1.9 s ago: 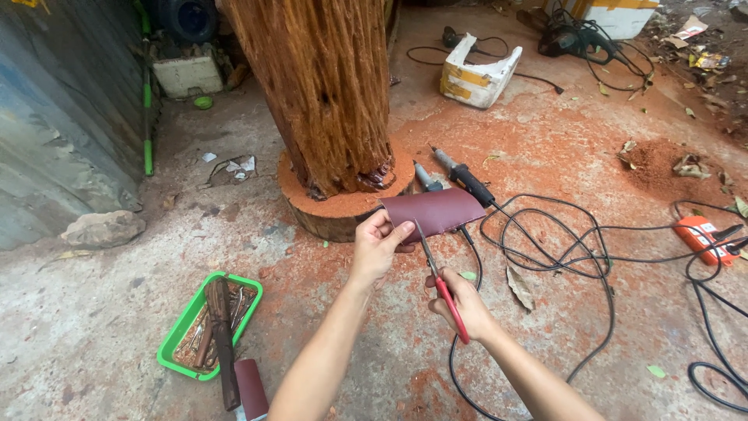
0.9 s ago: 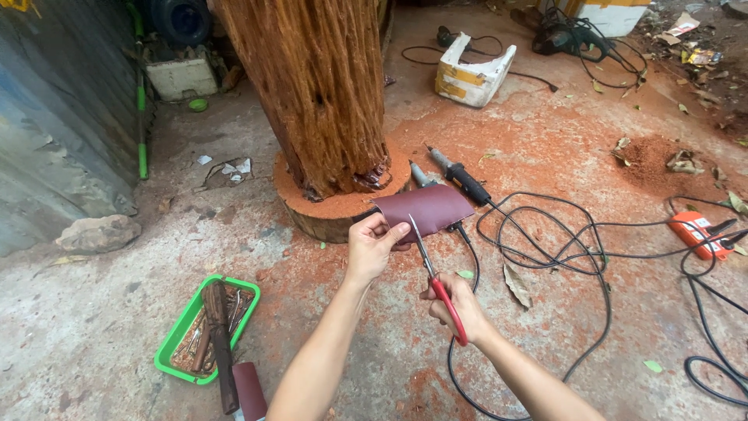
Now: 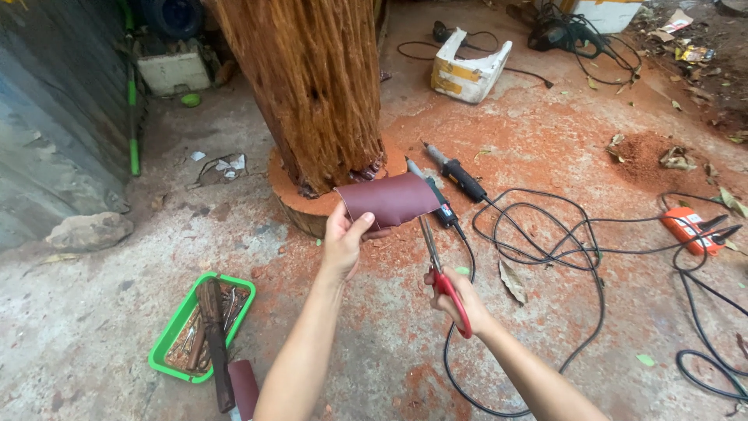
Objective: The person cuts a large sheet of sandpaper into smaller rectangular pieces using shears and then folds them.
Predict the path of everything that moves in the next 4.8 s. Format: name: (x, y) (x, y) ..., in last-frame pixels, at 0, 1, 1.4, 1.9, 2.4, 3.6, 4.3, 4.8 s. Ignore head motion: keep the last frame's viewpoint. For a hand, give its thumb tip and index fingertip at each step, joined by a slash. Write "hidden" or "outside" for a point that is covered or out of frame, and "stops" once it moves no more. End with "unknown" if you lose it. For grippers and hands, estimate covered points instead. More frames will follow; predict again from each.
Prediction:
red-handled shears: (443, 282) (460, 280) (463, 280) (465, 282) (465, 285) hidden (416, 400) (416, 400)
maroon sandpaper sheet: (388, 201) (401, 217) (404, 214) (403, 214) (403, 214) (426, 257) (457, 259) (497, 264)
left hand: (372, 215)/(368, 200) (398, 237)/(397, 214) (403, 236)/(402, 211) (402, 236)/(402, 209) (402, 236)/(404, 209) (421, 271)/(419, 243) (447, 259)/(436, 248) (467, 277)/(473, 265)
right hand: (429, 304)/(424, 286) (443, 299)/(440, 282) (444, 300)/(442, 284) (445, 301)/(440, 285) (449, 306)/(444, 292) (399, 334)/(386, 312) (469, 272)/(469, 275) (476, 263)/(479, 277)

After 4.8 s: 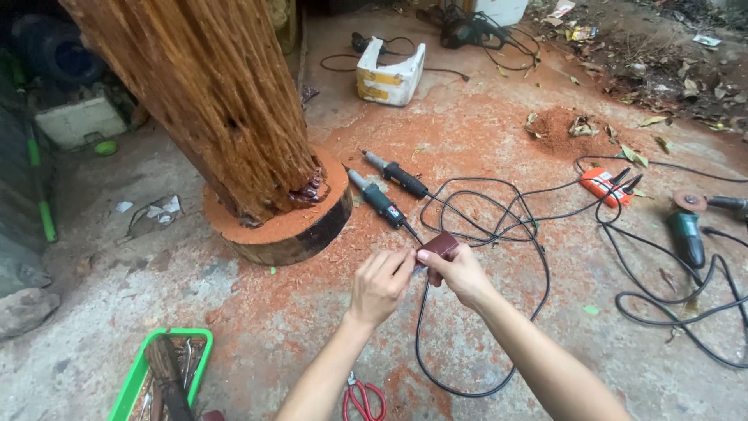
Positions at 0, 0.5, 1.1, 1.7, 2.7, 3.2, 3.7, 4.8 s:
maroon sandpaper sheet: (436, 249) (435, 255) (421, 275) (444, 267) (420, 281) (407, 275) (329, 264) (413, 279)
sandpaper piece with blue-white backing: hidden (410, 291) (357, 269) (372, 320) (393, 354) stops
curled sandpaper strip: hidden hidden hidden hidden hidden hidden (401, 403) (440, 290)
left hand: (411, 267)/(415, 255) (408, 262)/(410, 267) (346, 245)/(348, 244) (363, 302)/(363, 301) (418, 258)/(418, 277) (403, 252)/(405, 262) (319, 240)/(325, 247) (397, 277)/(407, 283)
right hand: (418, 253)/(423, 265) (413, 259)/(417, 273) (424, 304)/(435, 314) (448, 287)/(460, 285) (420, 281)/(433, 291) (412, 309)/(415, 306) (403, 406)/(419, 409) (421, 291)/(423, 279)

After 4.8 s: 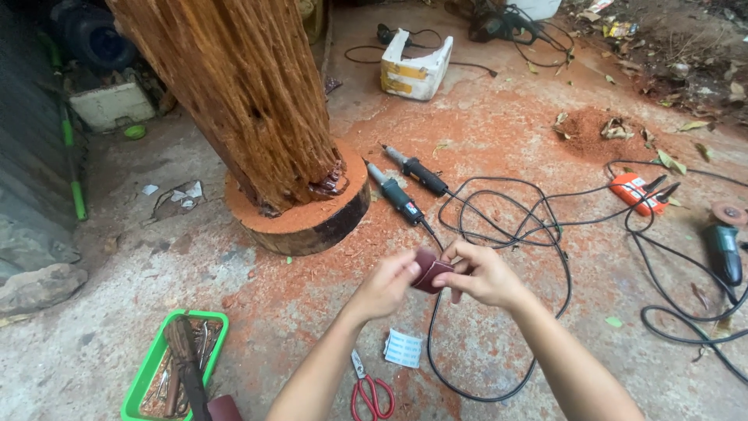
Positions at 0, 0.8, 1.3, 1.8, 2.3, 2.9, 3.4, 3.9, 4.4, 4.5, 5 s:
red-handled shears: (368, 387) (368, 387) (368, 387) (368, 387) (361, 382) (396, 301) (467, 241) (441, 251) (447, 264) (455, 262) (459, 259)
maroon sandpaper sheet: (430, 271) (390, 244) (378, 247) (294, 226) (362, 226) (383, 253) (416, 256) (425, 272) (418, 245) stops
curled sandpaper strip: (457, 284) (448, 361) stops
left hand: (414, 268)/(424, 274) (374, 227)/(371, 224) (359, 226)/(370, 220) (279, 218)/(283, 207) (365, 235)/(369, 207) (378, 268)/(397, 238) (392, 268)/(396, 256) (416, 267)/(417, 260) (402, 251)/(408, 243) (404, 249)/(407, 235) (408, 247)/(416, 242)
right hand: (437, 283)/(440, 271) (406, 272)/(410, 259) (395, 310)/(396, 322) (434, 343)/(445, 323) (371, 393)/(381, 379) (389, 298)/(384, 286) (443, 249)/(447, 242) (416, 261)/(411, 250) (428, 258)/(428, 243) (433, 253)/(431, 242) (431, 252)/(432, 245)

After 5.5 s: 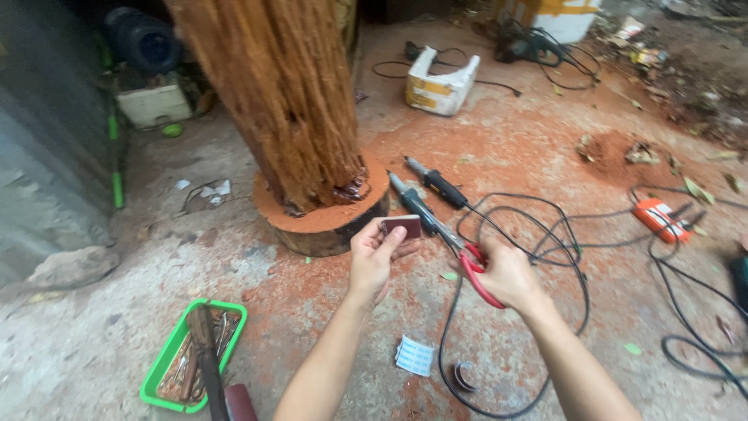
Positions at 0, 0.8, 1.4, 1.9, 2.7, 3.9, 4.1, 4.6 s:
red-handled shears: (465, 257) (446, 275) (442, 279) (438, 282) (440, 277) (454, 278) (457, 278) (461, 281)
maroon sandpaper sheet: (402, 228) (402, 233) (402, 237) (404, 239) (408, 239) (417, 239) (418, 238) (418, 247)
left hand: (406, 229)/(409, 223) (404, 230)/(406, 225) (407, 235)/(411, 232) (407, 237)/(413, 234) (412, 235)/(417, 233) (420, 238)/(425, 236) (420, 241)/(425, 235) (419, 246)/(425, 251)
right hand: (454, 263)/(475, 258) (434, 292)/(423, 258) (432, 304)/(418, 267) (434, 307)/(416, 275) (438, 304)/(416, 269) (451, 306)/(436, 281) (455, 302)/(442, 284) (461, 308)/(429, 281)

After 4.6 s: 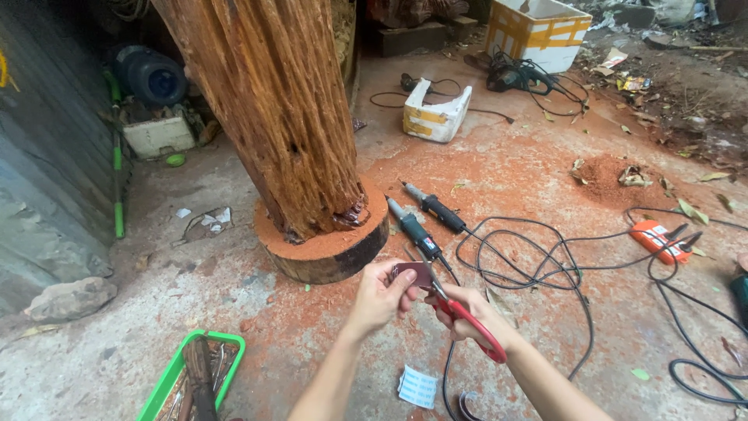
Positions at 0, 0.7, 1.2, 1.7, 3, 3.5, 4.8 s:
red-handled shears: (453, 309) (460, 310) (454, 307) (453, 305) (440, 301) (455, 290) (461, 270)
maroon sandpaper sheet: (413, 275) (426, 293) (419, 286) (419, 281) (411, 291) (391, 278) (418, 267)
left hand: (414, 274)/(419, 278) (422, 282)/(417, 307) (416, 279)/(406, 301) (421, 280)/(426, 296) (415, 279)/(418, 299) (389, 264)/(398, 276) (414, 270)/(412, 266)
right hand: (457, 335)/(425, 309) (470, 343)/(429, 310) (464, 333)/(423, 304) (462, 334)/(423, 306) (442, 306)/(432, 258) (444, 304)/(429, 276) (433, 279)/(445, 245)

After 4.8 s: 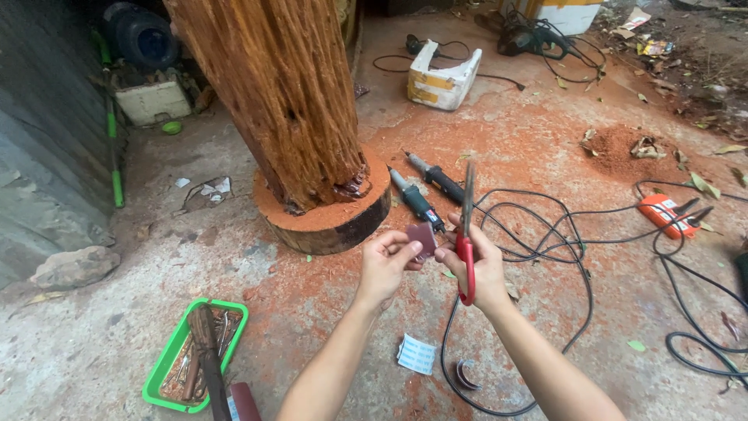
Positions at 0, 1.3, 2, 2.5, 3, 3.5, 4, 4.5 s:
red-handled shears: (465, 243) (434, 279) (434, 281) (437, 279) (431, 276) (428, 279) (432, 279) (434, 278)
maroon sandpaper sheet: (421, 240) (412, 230) (412, 235) (414, 234) (391, 223) (397, 233) (403, 236) (403, 235)
left hand: (417, 243)/(415, 239) (410, 230)/(407, 233) (404, 239)/(404, 249) (408, 236)/(408, 247) (385, 223)/(390, 227) (395, 232)/(397, 237) (399, 236)/(404, 237) (402, 231)/(405, 236)
right hand: (436, 253)/(450, 218) (429, 300)/(409, 265) (425, 298)/(415, 282) (437, 293)/(418, 268) (431, 293)/(414, 272) (428, 298)/(410, 259) (427, 297)/(413, 271) (435, 295)/(417, 266)

